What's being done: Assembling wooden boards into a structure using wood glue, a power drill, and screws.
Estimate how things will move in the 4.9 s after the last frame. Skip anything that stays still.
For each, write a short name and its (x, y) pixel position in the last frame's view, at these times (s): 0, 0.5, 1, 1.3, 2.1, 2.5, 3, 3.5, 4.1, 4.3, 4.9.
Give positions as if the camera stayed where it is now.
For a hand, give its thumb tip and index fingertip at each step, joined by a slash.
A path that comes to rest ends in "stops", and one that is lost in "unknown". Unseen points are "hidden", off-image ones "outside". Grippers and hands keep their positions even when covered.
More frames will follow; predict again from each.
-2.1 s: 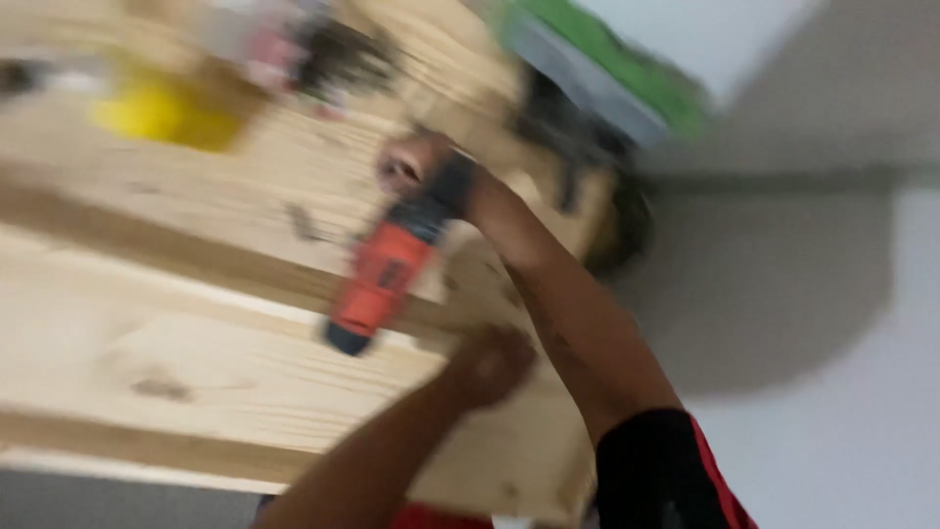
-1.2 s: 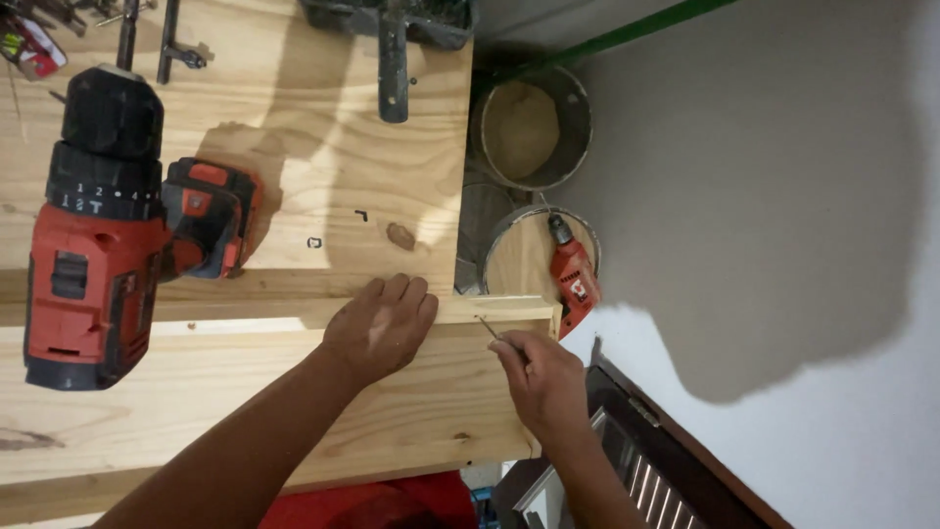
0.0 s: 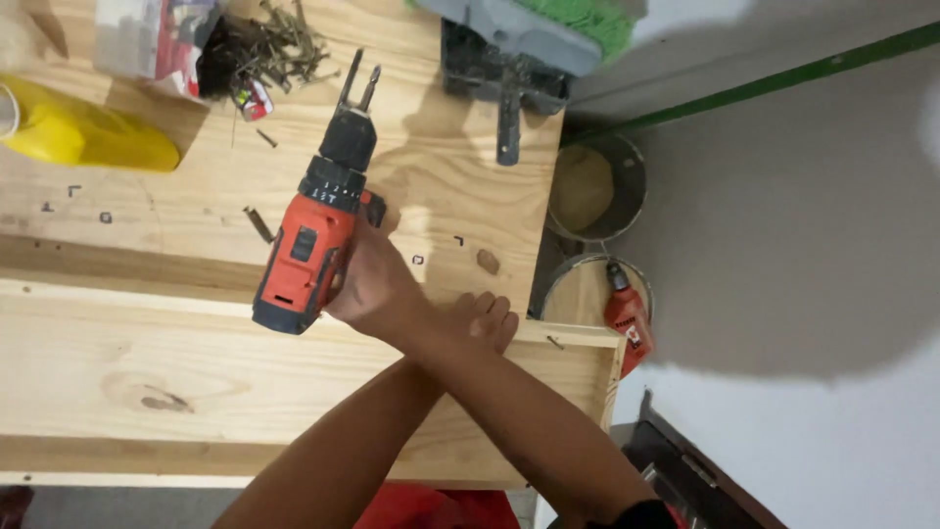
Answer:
orange and black cordless drill: (317, 235) (749, 408) (666, 465) (665, 456) (665, 457) (657, 448) (656, 452) (649, 446) (648, 442) (651, 441) (653, 436)
left hand: (502, 338)/(500, 325) (505, 326)/(509, 331) (489, 324)/(490, 335) (488, 322)/(492, 333) (492, 326)/(487, 335) (491, 323)/(492, 333) (492, 323)/(491, 332) (494, 324)/(488, 335) (493, 321)/(490, 331) (498, 332)/(488, 331) (493, 319)/(483, 331)
right hand: (268, 275)/(298, 210) (603, 369)/(586, 335) (624, 468)/(620, 473) (619, 459)/(614, 460) (623, 468)/(639, 493) (624, 469)/(640, 482) (625, 469)/(626, 481) (617, 468)/(618, 478) (606, 448)/(603, 469) (607, 451)/(622, 473) (609, 447)/(635, 475)

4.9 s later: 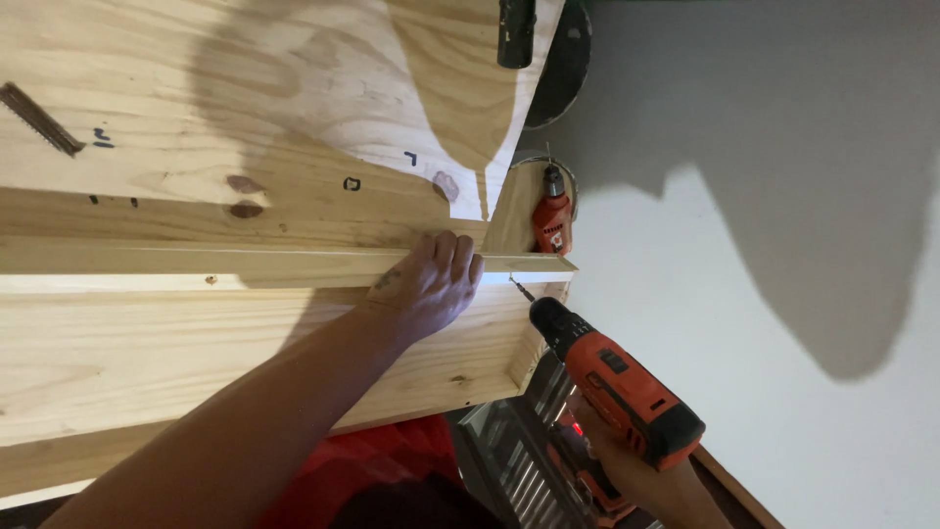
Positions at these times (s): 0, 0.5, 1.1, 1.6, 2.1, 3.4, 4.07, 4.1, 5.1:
orange and black cordless drill: (614, 388) (612, 379) (605, 377) (600, 374) (599, 376) (408, 396) (442, 449) (439, 449) (447, 426)
left hand: (454, 265)/(441, 279) (454, 267)/(444, 279) (454, 266)/(445, 279) (459, 274)/(447, 273) (458, 278)/(449, 275) (444, 283)/(442, 276) (437, 307)/(438, 264) (433, 308)/(435, 260) (538, 274)/(521, 262)
right hand: (577, 404)/(601, 431) (578, 396)/(607, 428) (573, 391)/(598, 414) (575, 399)/(571, 386) (561, 399)/(556, 371) (379, 375)/(411, 360) (452, 438)/(467, 421) (449, 433)/(469, 421) (547, 287)/(553, 243)

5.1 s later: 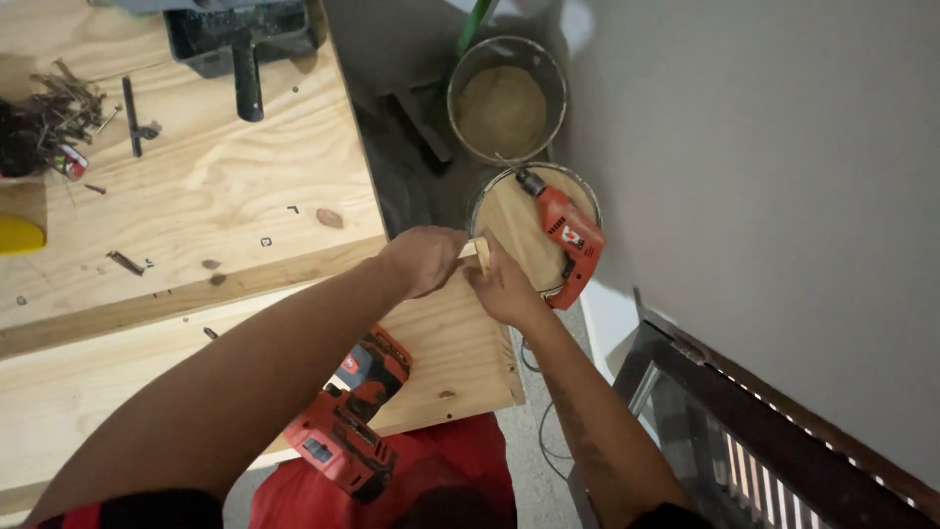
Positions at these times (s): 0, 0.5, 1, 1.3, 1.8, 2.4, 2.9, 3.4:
left hand: (468, 258)/(455, 254) (467, 259)/(463, 245) (449, 275)/(479, 224) (459, 270)/(488, 236) (460, 272)/(487, 250) (460, 270)/(484, 249) (459, 268)/(483, 255) (461, 270)/(486, 238)
right hand: (461, 264)/(479, 225) (468, 272)/(491, 229) (502, 357)/(536, 315) (473, 399)/(530, 381) (471, 377)/(525, 392) (481, 383)/(524, 395) (483, 387)/(515, 394) (484, 386)/(530, 398)

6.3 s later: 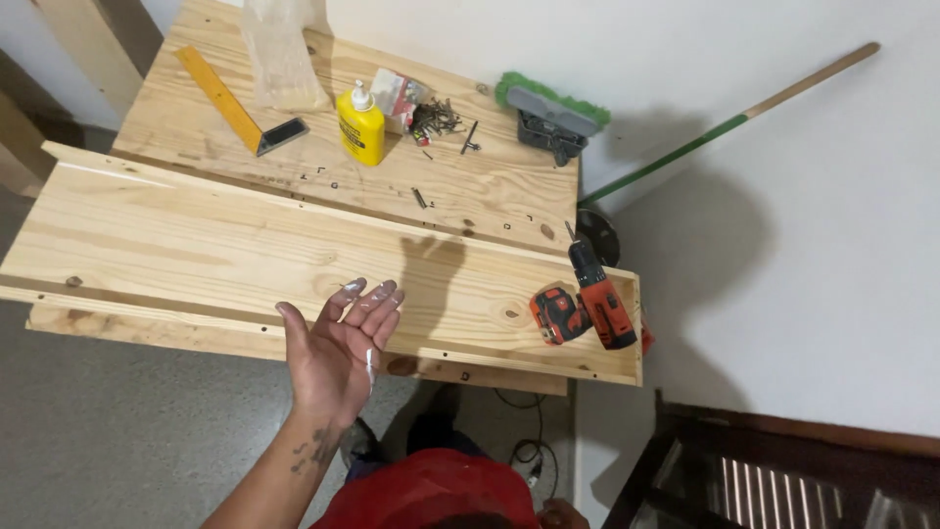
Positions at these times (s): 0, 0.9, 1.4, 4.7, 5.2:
left hand: (276, 306)/(357, 290) (344, 229)/(385, 226) (243, 199)/(311, 215) (193, 173)/(203, 163) (337, 206)/(347, 201)
right hand: (561, 499)/(550, 501) (509, 407)/(511, 404) (446, 412)/(451, 405) (353, 347)/(369, 340) (438, 339)/(448, 338)

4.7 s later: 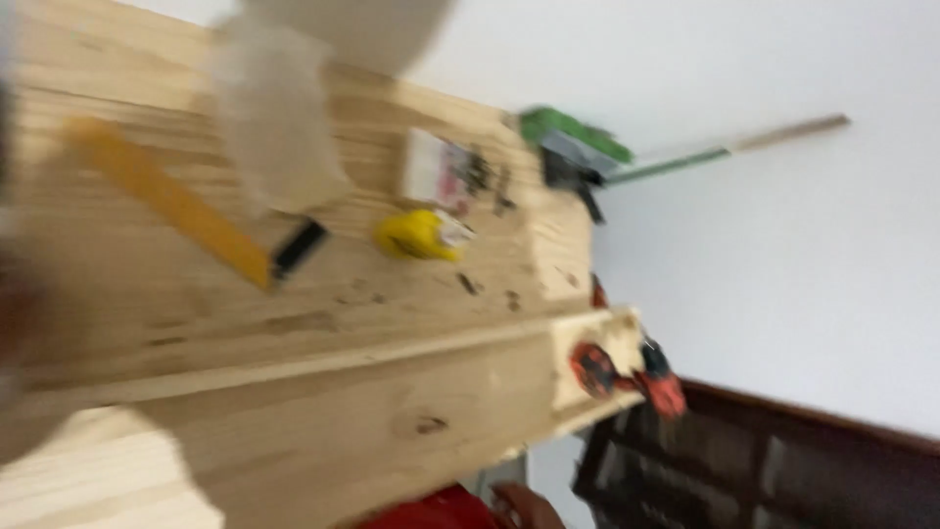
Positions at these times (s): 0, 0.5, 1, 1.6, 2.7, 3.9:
orange and black cordless drill: (639, 379) (639, 379) (639, 383) (658, 379) (660, 374) (636, 351)
metal wood screw: hidden hidden hidden (508, 289) (553, 334) (543, 332)
left hand: (148, 302)/(153, 280) (454, 376)/(451, 356) (503, 294)/(496, 296) (510, 290)/(505, 288) (551, 333)/(554, 328) (536, 334)/(550, 330)
right hand: (495, 507)/(495, 485) (558, 465)/(557, 453) (611, 415)/(617, 407) (619, 395)/(633, 384) (623, 401)/(633, 406) (622, 382)/(626, 380)

